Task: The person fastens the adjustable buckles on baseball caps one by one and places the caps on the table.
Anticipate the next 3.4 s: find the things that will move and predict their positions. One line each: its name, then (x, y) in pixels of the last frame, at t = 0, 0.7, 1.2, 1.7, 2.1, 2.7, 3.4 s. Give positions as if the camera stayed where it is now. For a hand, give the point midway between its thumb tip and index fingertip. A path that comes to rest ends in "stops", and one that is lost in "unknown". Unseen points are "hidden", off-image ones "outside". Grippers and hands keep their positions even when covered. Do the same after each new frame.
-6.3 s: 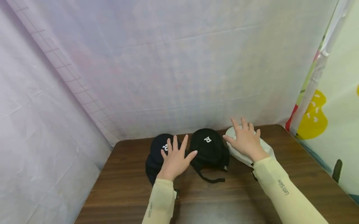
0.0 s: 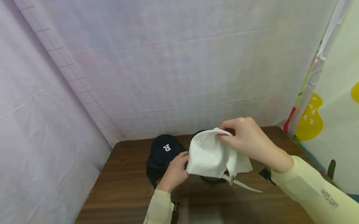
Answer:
white baseball cap: (216, 154) (214, 167) (215, 167) (216, 165) (217, 163) (217, 160) (219, 158)
left hand: (193, 162) (191, 158) (190, 154) (191, 151) (192, 148) (202, 148) (212, 157)
right hand: (215, 137) (213, 148) (213, 150) (214, 149) (215, 147) (216, 145) (218, 144)

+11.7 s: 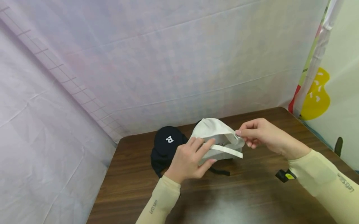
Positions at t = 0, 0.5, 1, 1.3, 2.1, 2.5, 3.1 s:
left hand: (213, 149) (211, 147) (204, 143) (194, 137) (186, 129) (193, 133) (208, 140)
right hand: (237, 135) (236, 137) (235, 138) (234, 138) (232, 140) (229, 141) (226, 139)

